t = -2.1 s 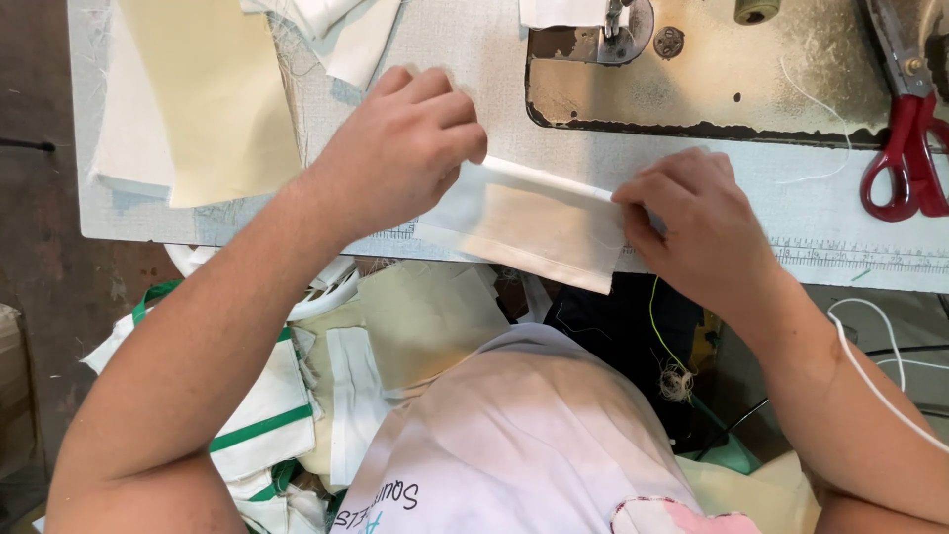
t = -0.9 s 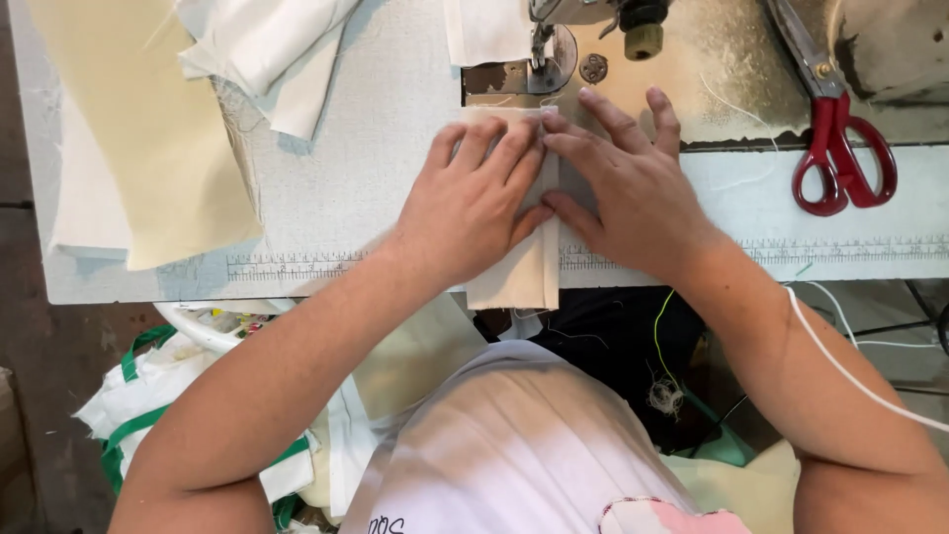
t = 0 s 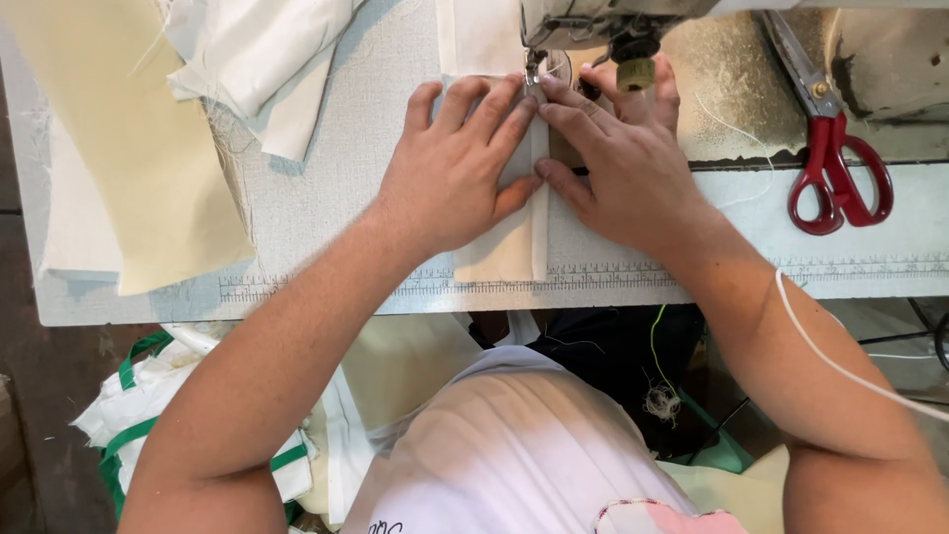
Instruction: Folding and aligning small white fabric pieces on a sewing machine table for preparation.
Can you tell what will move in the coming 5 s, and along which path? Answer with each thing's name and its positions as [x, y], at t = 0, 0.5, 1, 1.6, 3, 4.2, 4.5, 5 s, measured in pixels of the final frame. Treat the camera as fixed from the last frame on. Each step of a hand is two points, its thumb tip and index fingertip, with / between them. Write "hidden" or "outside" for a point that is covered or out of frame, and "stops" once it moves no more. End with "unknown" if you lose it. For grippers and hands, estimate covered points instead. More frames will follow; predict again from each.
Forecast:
small white fabric piece: [512, 223] [528, 180] [525, 225] [522, 226] [522, 136] [458, 95] stops
left hand: [538, 178]/[524, 97] [538, 182]/[530, 96] [533, 245]/[507, 142] [501, 158]/[511, 115] [532, 177]/[518, 90] [379, 2]/[386, 11] [341, 42]/[345, 22] [352, 183]/[396, 153]
right hand: [542, 168]/[543, 107] [928, 160]/outside [582, 232]/[579, 228] [539, 231]/[532, 234] [551, 203]/[534, 183] [900, 200]/[936, 168] [754, 207]/[753, 192] [534, 212]/[554, 161]

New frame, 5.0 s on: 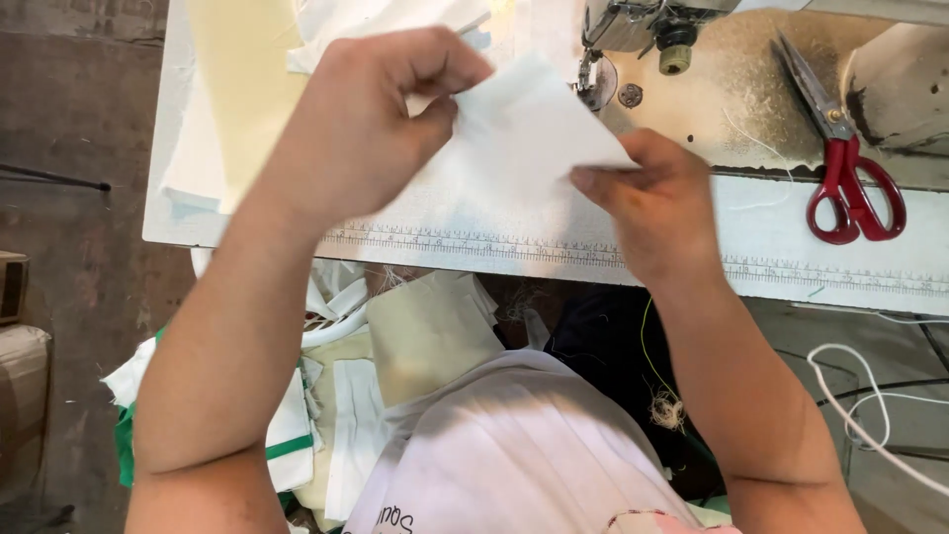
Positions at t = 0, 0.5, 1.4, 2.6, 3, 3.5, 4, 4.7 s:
small white fabric piece: [519, 141] [554, 219] [544, 222] [545, 222] [546, 226] [554, 219] [538, 215] [554, 213]
left hand: [447, 114]/[487, 91] [530, 250]/[526, 182] [491, 149]/[504, 155] [503, 146]/[512, 156] [490, 146]/[486, 172] [543, 191]/[515, 145] [546, 189]/[520, 130] [583, 201]/[582, 120]
right hand: [581, 179]/[601, 142] [604, 243]/[609, 238] [635, 213]/[630, 213] [631, 224]/[629, 222] [621, 232]/[618, 240] [609, 235]/[610, 232] [587, 257]/[592, 258] [585, 173]/[593, 133]

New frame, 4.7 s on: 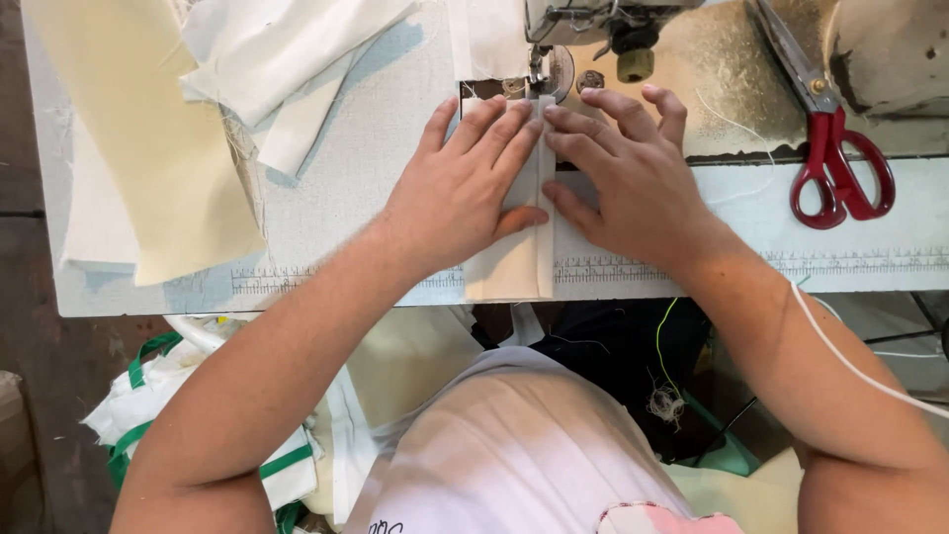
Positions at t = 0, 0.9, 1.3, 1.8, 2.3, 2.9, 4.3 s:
small white fabric piece: [516, 230] [514, 213] [516, 173] [514, 158] [509, 164] [526, 165] [510, 167]
left hand: [546, 212]/[536, 121] [550, 187]/[537, 98] [552, 189]/[537, 93] [553, 185]/[543, 93] [528, 241]/[508, 140] [521, 160]/[529, 139] [534, 239]/[523, 156]
right hand: [545, 184]/[549, 137] [549, 163]/[543, 102] [546, 163]/[541, 96] [919, 147]/outside [573, 216]/[566, 209] [558, 234]/[549, 239] [577, 268]/[545, 265]

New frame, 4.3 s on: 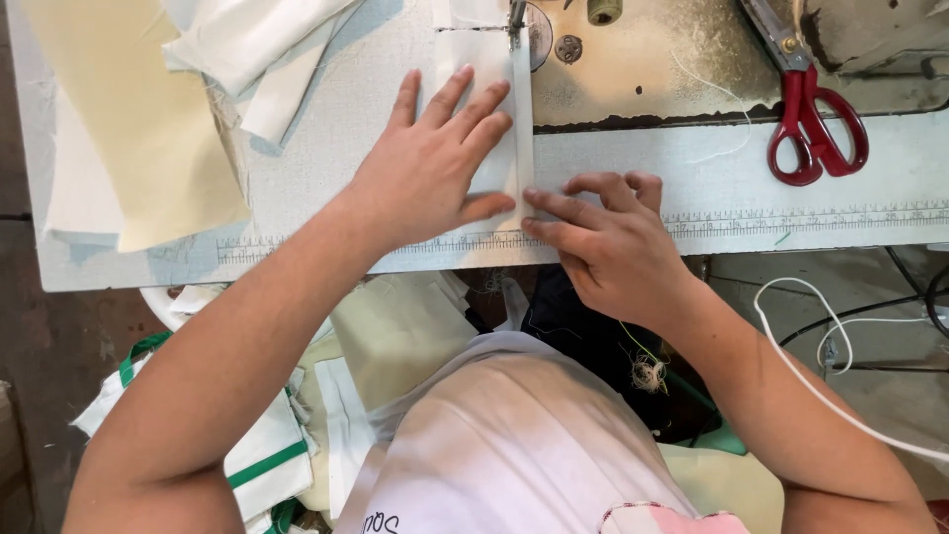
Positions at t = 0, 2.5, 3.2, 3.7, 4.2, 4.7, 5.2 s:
small white fabric piece: [489, 133] [433, 13] stops
wrinkled white fabric piece: [249, 33] outside [498, 172] [389, 155] [354, 109] [306, 48] [306, 48]
small white fabric piece: [283, 92] [283, 92] [283, 92] [283, 92] [332, 154] [464, 187] [472, 169]
left hand: [514, 204]/[501, 122] outside [438, 150]/[404, 83] [323, 191]/[247, 115] [295, 187]/[292, 172] [394, 131]/[343, 86] [493, 260]/[444, 162]
right hand: [557, 229]/[525, 227] [602, 191]/[594, 171] [558, 186]/[547, 143] [447, 91]/[454, 84] unknown

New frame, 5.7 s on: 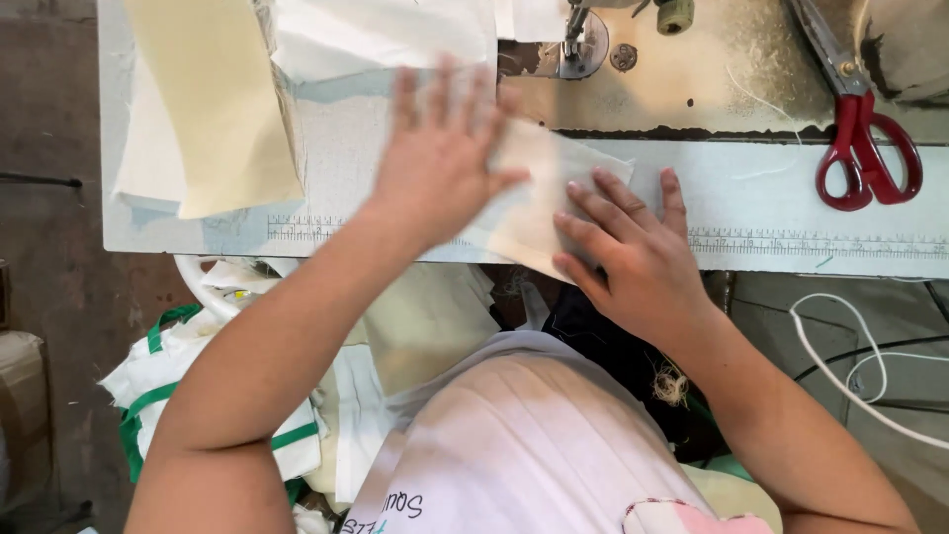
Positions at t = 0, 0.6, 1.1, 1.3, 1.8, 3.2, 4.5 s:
small white fabric piece: [534, 193] [523, 217] [523, 217] [524, 217] [523, 216] [531, 220] [534, 157]
left hand: [535, 176]/[527, 98] [474, 143]/[485, 147] [450, 132]/[471, 155] [453, 137]/[467, 160] [471, 152]/[481, 142] [565, 214]/[541, 142] [565, 127]/[562, 61]
right hand: [557, 250]/[562, 217] [603, 200]/[607, 177] [624, 192]/[619, 197] [621, 189]/[617, 197] [602, 202]/[616, 195] [590, 275]/[594, 272] [567, 119]/[577, 86]

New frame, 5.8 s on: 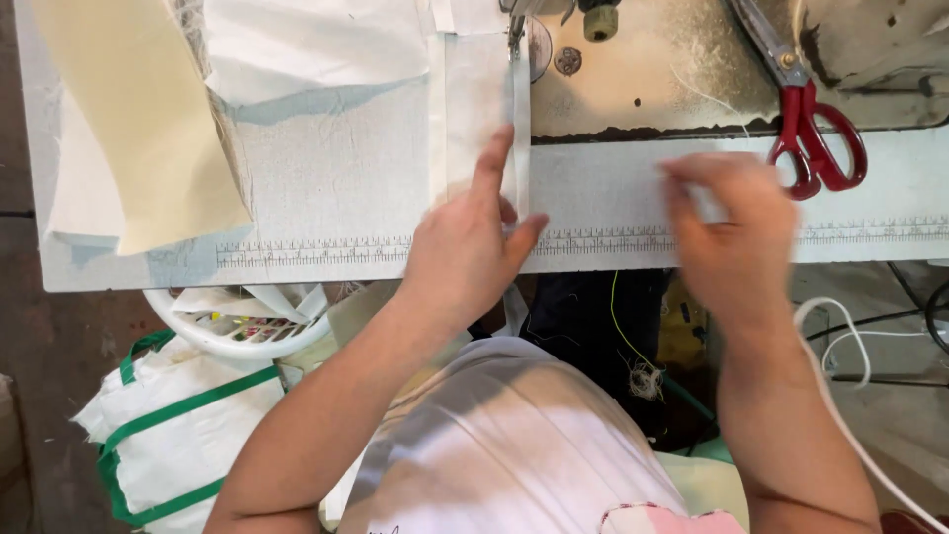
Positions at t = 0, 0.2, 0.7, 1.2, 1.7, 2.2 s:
small white fabric piece: [474, 131] [483, 134] [490, 136] [494, 143] stops
left hand: [537, 218]/[506, 131] [514, 209]/[482, 114] [492, 151]/[493, 103] [529, 195]/[539, 124] [515, 176]/[518, 131] [514, 175]/[511, 150]
right hand: [676, 177]/[670, 168] [562, 189]/[553, 180] [529, 200]/[524, 203] [532, 227]/[522, 212] [583, 212]/[557, 196] [580, 233]/[527, 222]

